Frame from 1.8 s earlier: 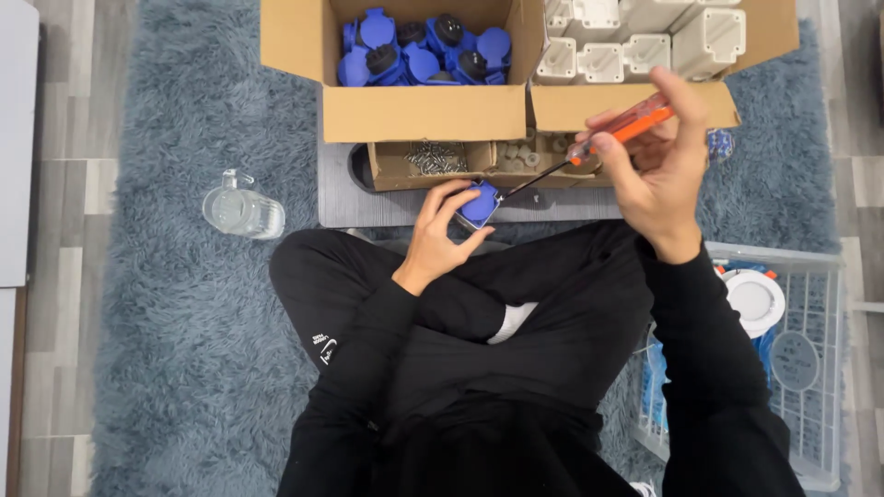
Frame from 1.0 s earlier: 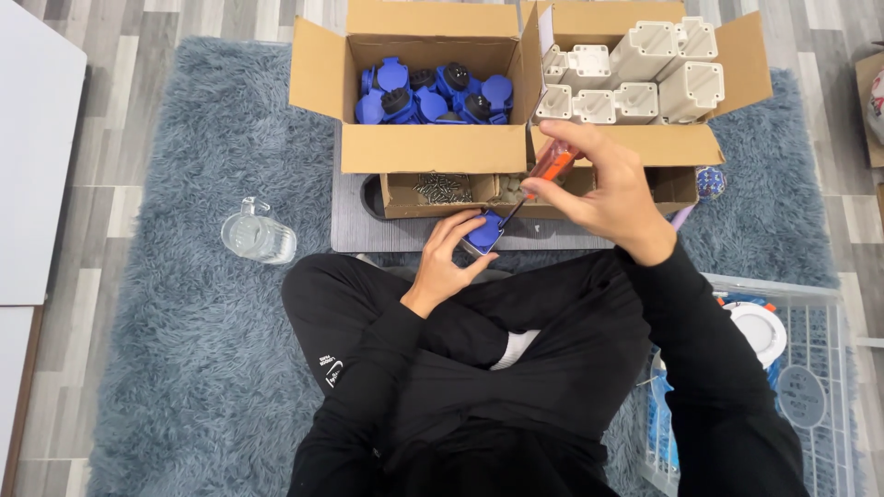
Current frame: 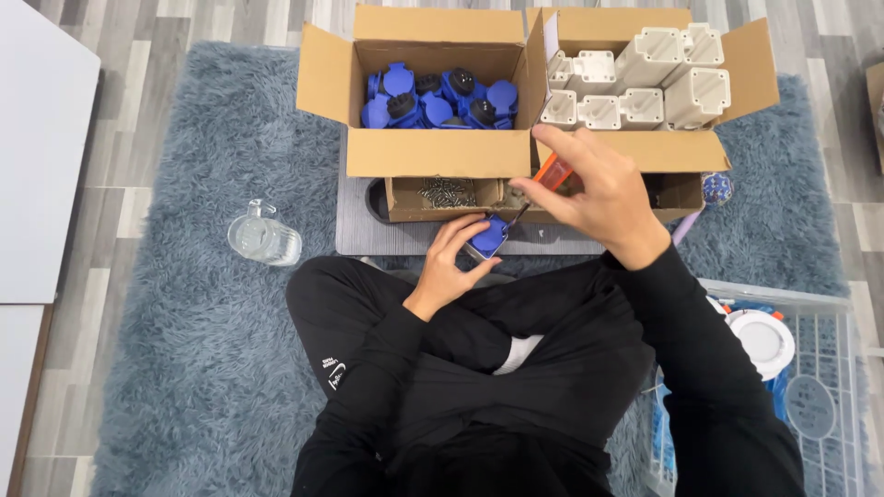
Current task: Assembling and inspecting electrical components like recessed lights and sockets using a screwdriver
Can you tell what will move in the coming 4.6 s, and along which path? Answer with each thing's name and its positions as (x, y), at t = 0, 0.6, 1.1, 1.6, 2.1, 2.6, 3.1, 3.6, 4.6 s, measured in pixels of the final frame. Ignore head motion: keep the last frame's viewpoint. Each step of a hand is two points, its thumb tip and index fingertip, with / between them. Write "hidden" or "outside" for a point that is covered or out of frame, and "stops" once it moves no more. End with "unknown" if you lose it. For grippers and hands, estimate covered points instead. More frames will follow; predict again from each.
right hand: (518, 180)/(530, 127) (513, 182)/(519, 133) (544, 199)/(519, 143) (518, 190)/(512, 136) (517, 189)/(521, 145) (548, 208)/(525, 142) (519, 198)/(528, 145) (524, 199)/(522, 155) (529, 197)/(552, 139)

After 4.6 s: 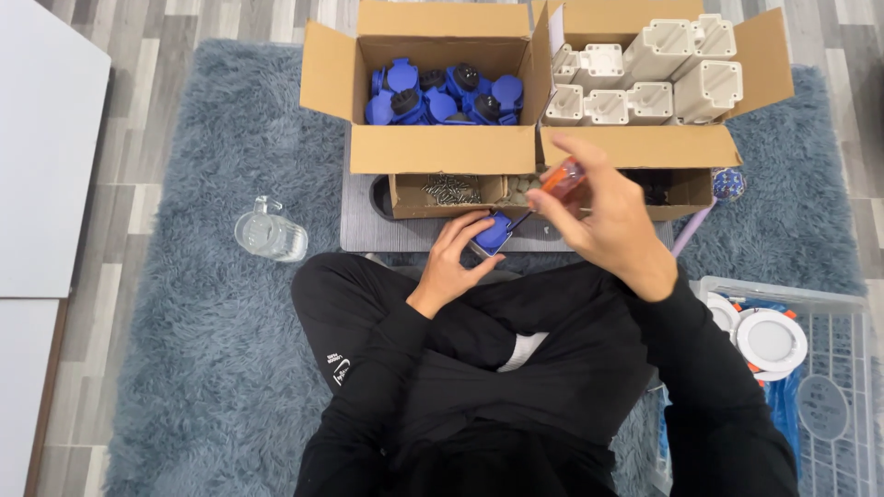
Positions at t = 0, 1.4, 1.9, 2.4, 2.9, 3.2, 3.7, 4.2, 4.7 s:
orange-handled screwdriver: (550, 189) (564, 199) (585, 213) (590, 213) (588, 218) (585, 219) (617, 206) (609, 201) (575, 200)
small metal screw: hidden hidden (467, 186) (471, 189) (462, 202) (463, 210) (490, 234) (518, 236) hidden
left hand: (504, 254)/(494, 218) (506, 254)/(483, 226) (468, 191)/(462, 171) (462, 189)/(467, 183) (453, 203)/(458, 193) (452, 210)/(460, 201) (492, 240)/(486, 209) (508, 256)/(492, 219) (505, 251)/(490, 217)
right hand: (534, 194)/(557, 135) (571, 203)/(607, 190) (618, 216)/(652, 210) (628, 216)/(658, 210) (634, 219)/(663, 210) (628, 221)/(660, 211) (656, 201)/(719, 165) (627, 193)/(684, 153) (585, 209)/(607, 151)

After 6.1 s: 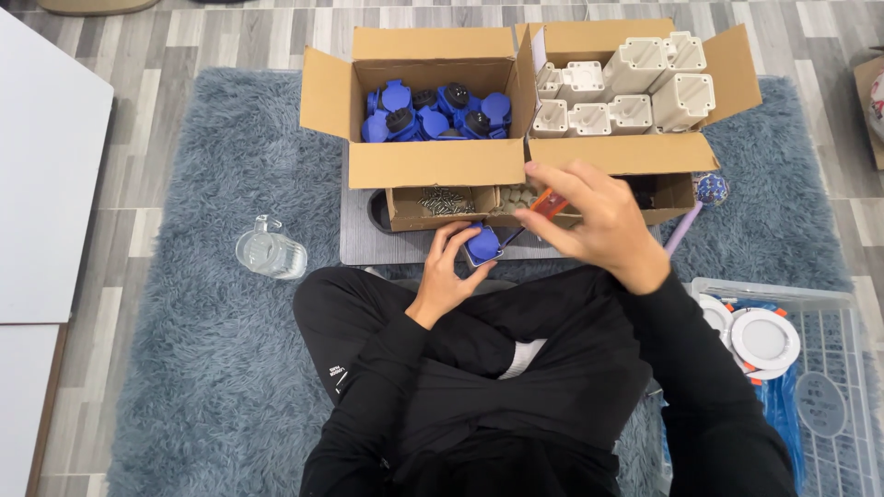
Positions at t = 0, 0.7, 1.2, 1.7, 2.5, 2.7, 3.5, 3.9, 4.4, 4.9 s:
right hand: (518, 208)/(526, 167) (514, 206)/(519, 166) (526, 225)/(516, 188) (539, 227)/(512, 177) (542, 229)/(511, 174) (526, 222)/(516, 182) (522, 217)/(517, 175) (531, 219)/(517, 173) (514, 205)/(521, 170) (530, 229)/(514, 181)

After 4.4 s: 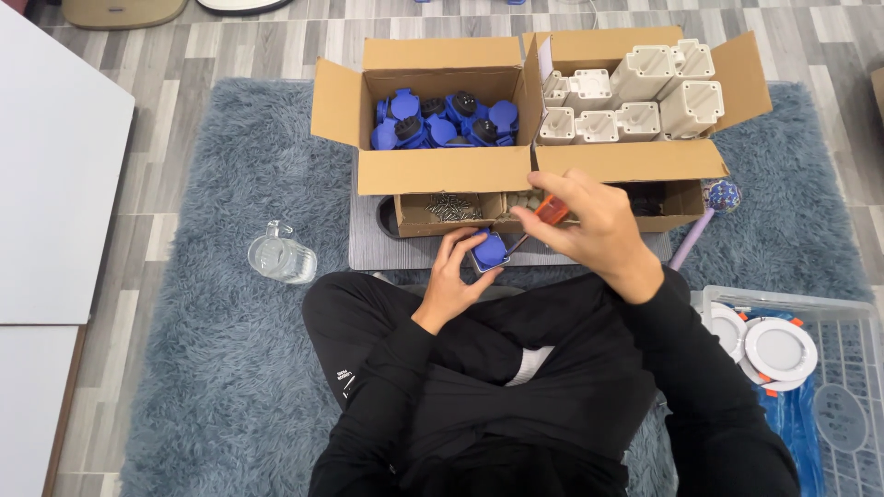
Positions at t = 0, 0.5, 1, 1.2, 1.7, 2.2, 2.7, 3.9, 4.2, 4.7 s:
orange-handled screwdriver: (544, 215) (536, 223) (538, 218) (542, 224) (539, 215) (542, 215) (537, 222) (552, 219) (532, 207) (504, 207)
right hand: (521, 210)/(528, 175) (537, 234)/(520, 186) (527, 222)/(519, 175) (551, 236)/(523, 180) (521, 216)/(521, 168) (524, 220)/(523, 181) (545, 229)/(519, 177) (552, 213)/(569, 166) (547, 208)/(575, 182) (493, 211)/(511, 206)

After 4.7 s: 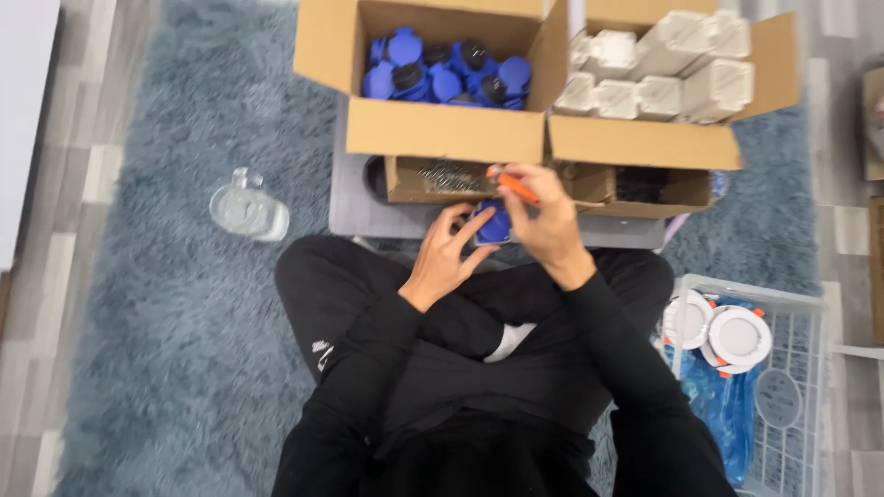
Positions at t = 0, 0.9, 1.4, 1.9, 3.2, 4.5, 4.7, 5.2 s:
orange-handled screwdriver: (511, 184) (583, 224) (590, 234) (574, 242) (507, 277) (484, 218) (496, 218) (513, 221)
small metal screw: hidden (471, 186) (473, 201) (456, 222) hidden hidden hidden hidden
left hand: (496, 245)/(492, 208) (468, 193)/(468, 164) (463, 200)/(476, 192) (446, 226)/(450, 215) (499, 286)/(511, 258) (494, 225)/(476, 182) (503, 225)/(496, 183) (524, 229)/(528, 192)
right hand: (498, 186)/(519, 183) (615, 232)/(643, 231) (626, 239)/(651, 238) (619, 248)/(638, 243) (483, 286)/(499, 244) (471, 248)/(490, 228) stops

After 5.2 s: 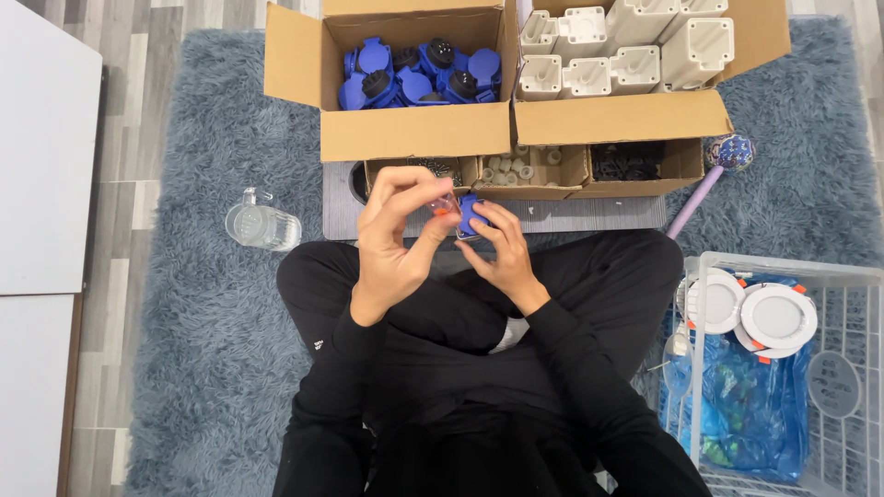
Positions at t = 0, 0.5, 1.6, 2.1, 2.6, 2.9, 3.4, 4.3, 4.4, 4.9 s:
left hand: (459, 216)/(451, 179) (460, 216)/(447, 178) (451, 216)/(451, 179) (461, 219)/(451, 178) (463, 222)/(454, 183) (454, 223)/(455, 182) (441, 214)/(452, 175) (447, 215)/(451, 175) (440, 215)/(453, 177) (437, 216)/(453, 181)

